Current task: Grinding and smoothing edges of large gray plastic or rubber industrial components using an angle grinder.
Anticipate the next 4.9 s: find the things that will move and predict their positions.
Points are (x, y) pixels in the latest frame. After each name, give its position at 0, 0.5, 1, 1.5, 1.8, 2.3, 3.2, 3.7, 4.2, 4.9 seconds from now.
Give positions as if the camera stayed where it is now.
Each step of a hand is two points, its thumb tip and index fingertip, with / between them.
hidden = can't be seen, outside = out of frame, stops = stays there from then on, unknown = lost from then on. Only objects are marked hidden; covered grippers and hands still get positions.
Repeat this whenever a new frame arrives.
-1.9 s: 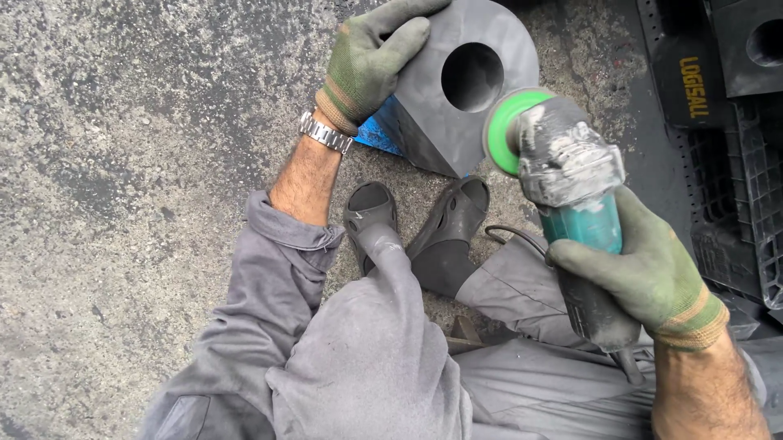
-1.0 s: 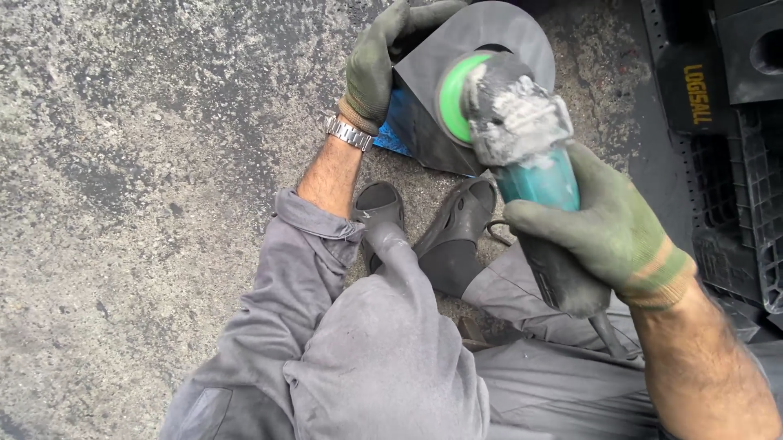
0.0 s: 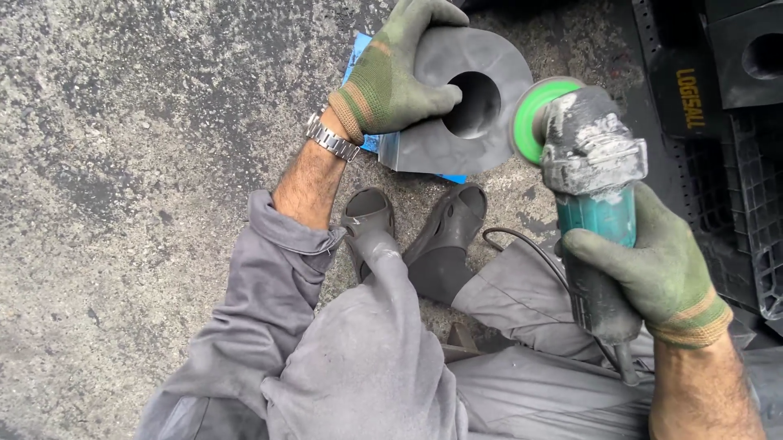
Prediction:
teal angle grinder with green disc: (595, 198) (575, 200) (537, 206) (516, 213) (568, 220) (575, 217) (582, 225) (552, 240) (546, 218) (567, 221)
gray block with round bore: (462, 104) (462, 103) (462, 101) (462, 96) (460, 101) (462, 100) (465, 99) (462, 93) (456, 89) (457, 100)
left hand: (448, 91)/(458, 18) (451, 49)/(456, 20) (438, 27)/(460, 17) (425, 25)/(438, 8) (390, 42)/(440, 18) (401, 32)/(438, 22) (451, 102)/(395, 7) (441, 96)/outside (437, 83)/outside (449, 98)/outside
right hand: (571, 239)/(585, 191) (551, 243)/(569, 189) (521, 250)/(534, 203) (499, 257)/(512, 206) (545, 262)/(559, 215) (552, 258)/(566, 215) (559, 263)/(574, 206) (534, 277)/(547, 210) (527, 261)/(542, 204) (544, 263)/(564, 211)

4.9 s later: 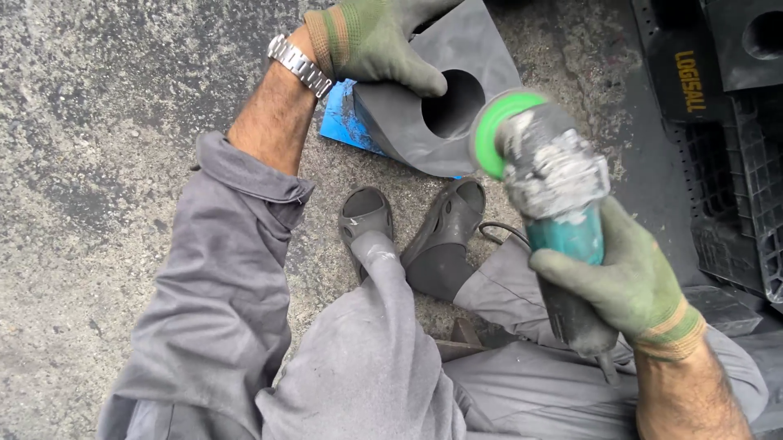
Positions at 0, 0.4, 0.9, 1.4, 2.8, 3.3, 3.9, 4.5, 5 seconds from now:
teal angle grinder with green disc: (562, 215) (554, 213) (563, 227) (552, 227) (524, 241) (536, 241) (578, 235) (489, 220) (476, 202)
left hand: (438, 94)/outside (452, 67)/outside (354, 36)/(421, 33) (354, 37)/(417, 30) (343, 39)/(403, 37) (372, 78)/(362, 42) (420, 94)/(381, 24) (374, 28)/(406, 22) (377, 26)/(407, 20)
right hand: (540, 259)/(559, 204) (531, 259)/(548, 203) (539, 269)/(558, 220) (531, 270)/(553, 215) (509, 286)/(528, 229) (519, 288)/(534, 218) (560, 282)/(579, 222) (480, 272)/(491, 210) (463, 252)/(479, 192)

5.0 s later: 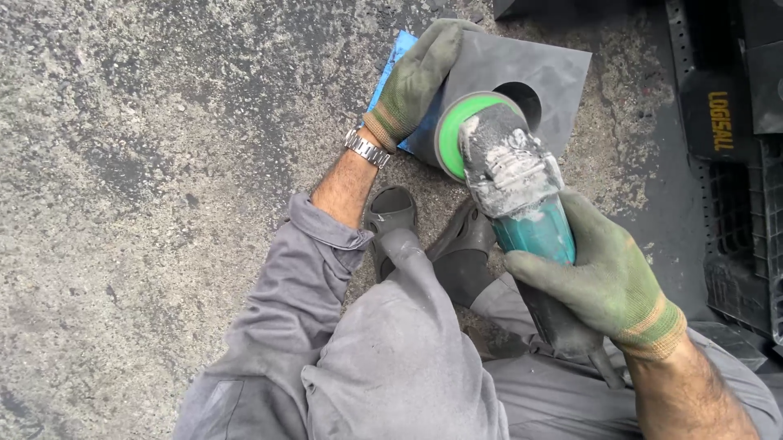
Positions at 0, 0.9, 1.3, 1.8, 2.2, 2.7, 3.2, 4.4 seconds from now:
teal angle grinder with green disc: (529, 214) (558, 257) (585, 249) (576, 247) (642, 241) (590, 256) (573, 262) (590, 263)
left hand: (452, 38)/(478, 36) (451, 39)/(479, 38) (451, 40)/(476, 40) (451, 40)/(476, 37) (463, 64)/(467, 29) (476, 111)/outside (476, 111)/(499, 9) (476, 108)/(500, 2)
right hand: (514, 261)/(530, 205) (543, 303)/(564, 264) (570, 294)/(580, 252) (561, 296)/(573, 250) (623, 275)/(623, 240) (581, 302)/(587, 257) (562, 308)/(574, 263) (574, 309)/(592, 264)

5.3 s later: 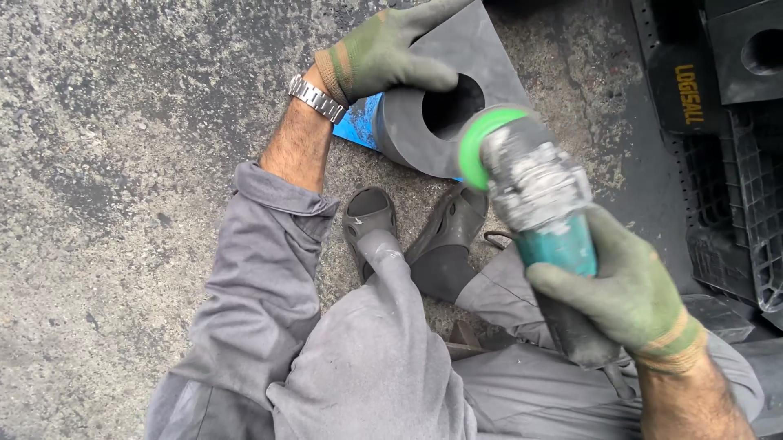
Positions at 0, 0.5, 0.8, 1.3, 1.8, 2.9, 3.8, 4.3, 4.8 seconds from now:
teal angle grinder with green disc: (549, 225) (504, 218) (569, 220) (569, 216) (552, 218) (585, 203) (592, 212) (581, 198) (581, 190)
left hand: (435, 76)/outside (413, 47)/(419, 5) (414, 35)/outside (434, 142)/(402, 78) (429, 175)/(401, 109) (401, 146)/(386, 93) stops
right hand: (536, 272)/(546, 220) (495, 269)/(504, 217) (556, 265)/(563, 218) (555, 260)/(563, 216) (542, 264)/(554, 221) (569, 242)/(580, 199) (573, 259)/(588, 211) (568, 238)/(574, 198) (572, 230)/(568, 195)

